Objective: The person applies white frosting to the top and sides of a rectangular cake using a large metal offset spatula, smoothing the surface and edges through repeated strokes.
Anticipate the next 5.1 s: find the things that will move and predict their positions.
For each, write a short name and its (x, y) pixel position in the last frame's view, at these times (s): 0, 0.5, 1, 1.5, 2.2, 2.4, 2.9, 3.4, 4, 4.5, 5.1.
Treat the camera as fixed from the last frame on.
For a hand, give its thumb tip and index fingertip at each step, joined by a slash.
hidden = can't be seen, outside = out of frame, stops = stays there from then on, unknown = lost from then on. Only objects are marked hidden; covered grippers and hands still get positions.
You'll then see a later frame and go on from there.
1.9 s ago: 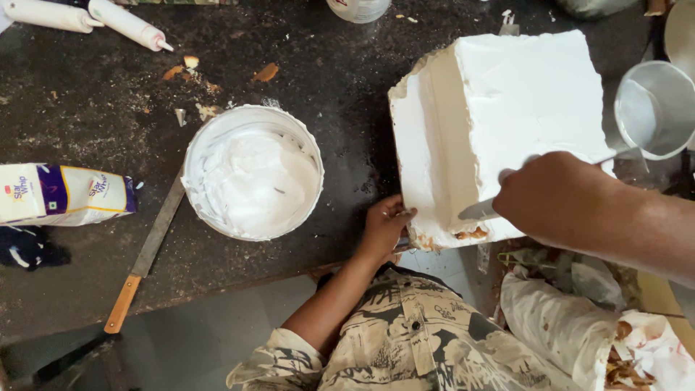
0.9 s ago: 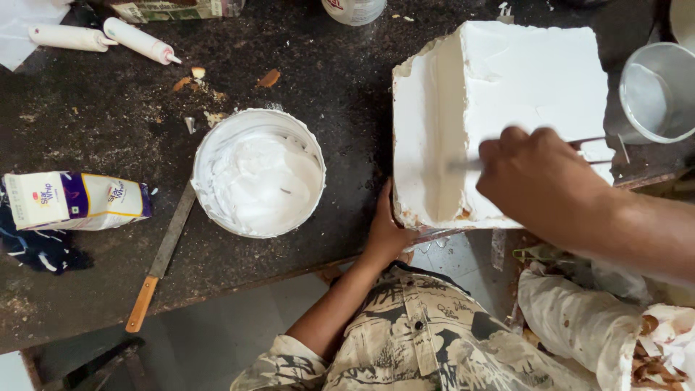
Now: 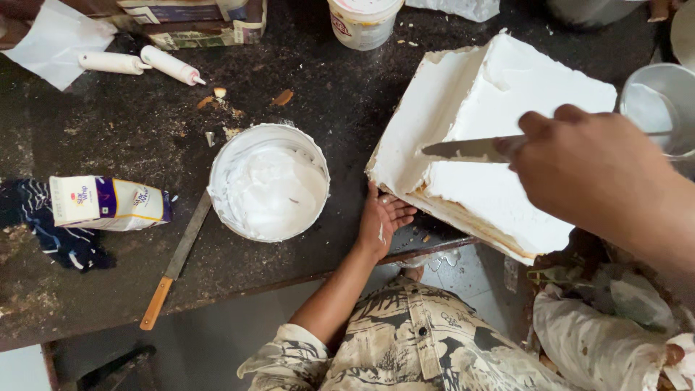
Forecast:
frosted rectangular cake on board: (500, 147) (503, 130) (503, 130) (503, 130) (503, 130) (503, 130) (503, 130) (503, 130) (503, 130) (503, 130) (503, 138)
metal icing spatula: (489, 150) (446, 107) (312, 189) (314, 209) (356, 257) (363, 268) (501, 298) (663, 370) (616, 351) (535, 243) (485, 194)
open tub of white frosting: (268, 182) (268, 182) (270, 192) (283, 209) (300, 208) (296, 190) (305, 204) stops
left hand: (367, 187)/(403, 193) (297, 237)/(317, 228) (222, 202)/(217, 200) (241, 196)/(231, 202) (267, 197)/(265, 182) (242, 190)/(238, 184) (356, 226)/(359, 219) (535, 273)/(539, 277) (514, 245)/(512, 226) (463, 243)/(463, 218) (433, 230)/(434, 200)
right hand: (519, 161)/(524, 150) (483, 123)/(486, 119) (336, 195)/(331, 191) (342, 209)/(347, 207) (377, 260)/(368, 262) (393, 273)/(381, 270) (528, 327)/(503, 314) outside/(649, 383) outside/(595, 377) (577, 288)/(566, 259) (512, 221)/(501, 200)

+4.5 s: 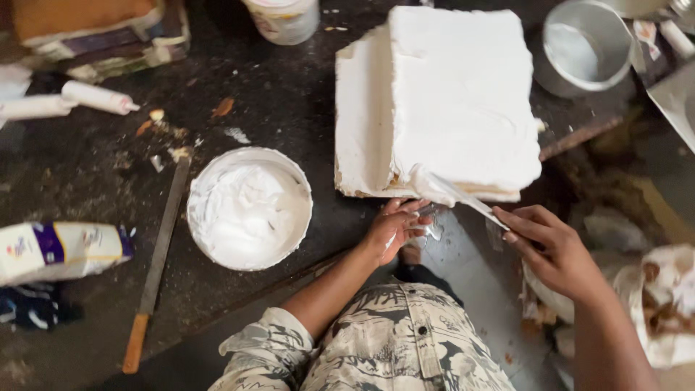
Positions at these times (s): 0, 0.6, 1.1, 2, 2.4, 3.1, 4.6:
frosted rectangular cake on board: (440, 103) (439, 112) (435, 126) (435, 111) (436, 105) (445, 105) (449, 96)
metal icing spatula: (469, 200) (420, 162) (383, 129) (375, 135) (404, 172) (409, 182) (322, 232)
open tub of white frosting: (250, 209) (250, 209) (250, 209) (250, 209) (250, 209) (250, 209) (279, 199)
left hand: (413, 214)/(414, 191) (384, 205)/(383, 178) (393, 205)/(379, 171) (381, 191)/(380, 157) (380, 185)/(373, 149) (375, 170)/(365, 138) (232, 213)/(228, 211)
right hand: (510, 235)/(498, 211) (448, 184)/(434, 165) (431, 120)/(401, 110) (420, 123)/(382, 140) (438, 152)/(432, 147) (454, 170)/(449, 165) (334, 233)/(329, 235)

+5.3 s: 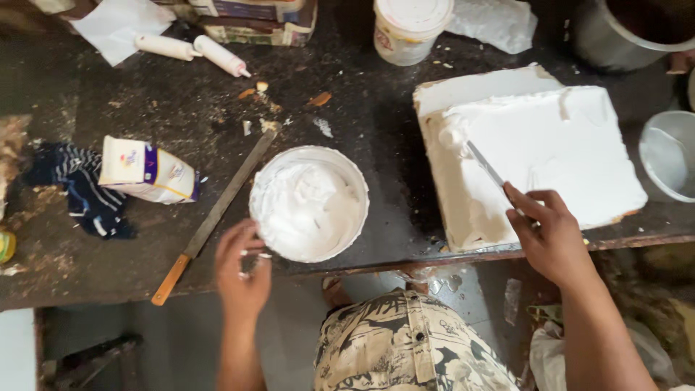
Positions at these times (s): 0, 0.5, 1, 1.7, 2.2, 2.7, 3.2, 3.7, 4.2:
frosted rectangular cake on board: (527, 157) (507, 169) (502, 162) (508, 158) (503, 158) (507, 158) (507, 158) (521, 159) (526, 162)
metal icing spatula: (497, 179) (547, 148) (430, 135) (430, 122) (425, 100) (444, 140) (443, 138) (457, 180) (537, 180)
left hand: (271, 258)/(267, 228) (422, 207)/(421, 187) (433, 209)/(437, 182) (431, 208)/(434, 178) (427, 209)/(432, 178) (431, 206)/(429, 179) (427, 202)/(429, 177) (427, 193)/(431, 173) (428, 193)/(432, 171)
right hand: (512, 218)/(507, 193) (552, 180)/(549, 161) (463, 126)/(469, 124) (469, 120)/(473, 119) (461, 104)/(464, 100) (475, 126)/(478, 127) (482, 146)/(484, 144) (494, 190)/(478, 188) (509, 233)/(494, 223)

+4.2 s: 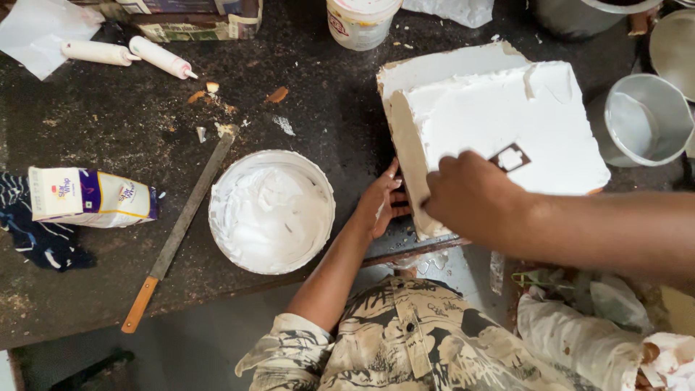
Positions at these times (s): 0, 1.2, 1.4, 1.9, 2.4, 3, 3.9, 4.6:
frosted rectangular cake on board: (494, 139) (479, 145) (472, 147) (484, 145) (476, 135) (480, 136) (479, 134) (481, 130)
metal icing spatula: (502, 163) (401, 119) (391, 126) (414, 168) (418, 181) (419, 185) (431, 192) (444, 180)
left hand: (398, 180)/(402, 155) (405, 192)/(403, 168) (414, 210)/(418, 192) (379, 190)/(393, 184) (384, 199)/(402, 192) (380, 198)/(398, 191) (380, 210)/(400, 206) (387, 215)/(408, 214)
right hand: (477, 220)/(463, 211) (441, 109)/(442, 106) (436, 117)/(435, 112) (455, 161)/(457, 160) (463, 177)/(459, 170) (465, 182)/(467, 178) (477, 192)/(468, 185) (490, 181)/(491, 179)

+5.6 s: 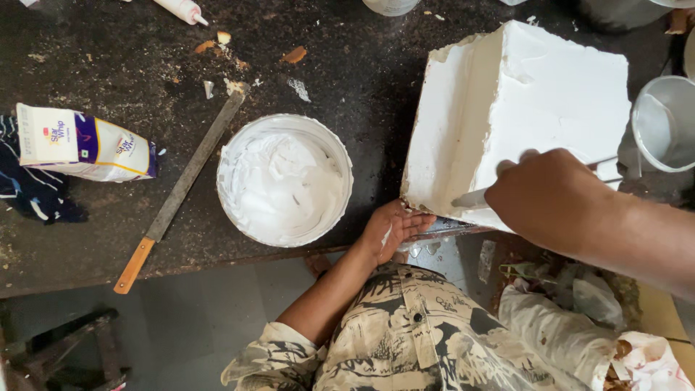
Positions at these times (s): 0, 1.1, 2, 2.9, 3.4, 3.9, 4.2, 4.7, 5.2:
frosted rectangular cake on board: (519, 128) (521, 136) (518, 147) (518, 141) (514, 141) (519, 137) stops
metal icing spatula: (478, 198) (487, 203) (458, 151) (473, 159) (484, 219) (472, 175) (563, 151) (541, 279) outside
left hand: (406, 209)/(424, 204) (394, 192)/(408, 178) (406, 186)/(422, 172) (416, 178)/(426, 165) (411, 167)/(420, 152) (408, 153)/(422, 142) (399, 185)/(391, 171) (450, 319)/(451, 271) outside
right hand: (528, 201)/(534, 198) (535, 209)/(539, 208) (516, 163)/(521, 157) (543, 206)/(543, 194) (543, 235)/(541, 224) (531, 210)/(517, 195) (610, 196)/(593, 166) (545, 332)/(561, 309) outside

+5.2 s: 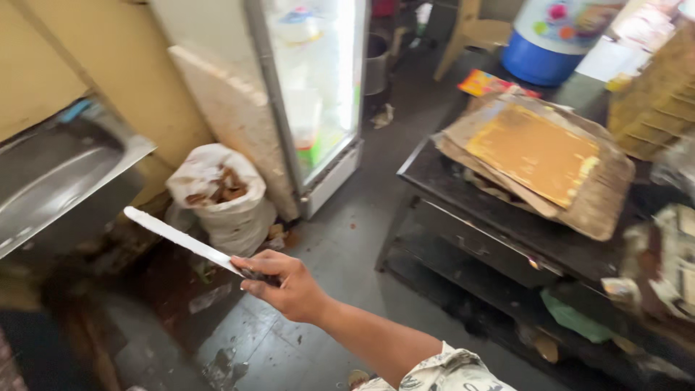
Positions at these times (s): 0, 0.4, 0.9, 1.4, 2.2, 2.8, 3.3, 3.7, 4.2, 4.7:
metal icing spatula: (201, 249) (409, 178) (312, 252) (183, 304) outside outside outside outside outside outside
left hand: (149, 284)/(129, 228) (306, 233)/(314, 193) outside outside outside outside outside outside outside outside
right hand: (246, 288)/(235, 260) (413, 226)/(415, 201) (323, 292)/(312, 273) (225, 343)/(210, 320) outside (34, 250)/(8, 243) outside outside (24, 329)/outside (7, 333)/outside

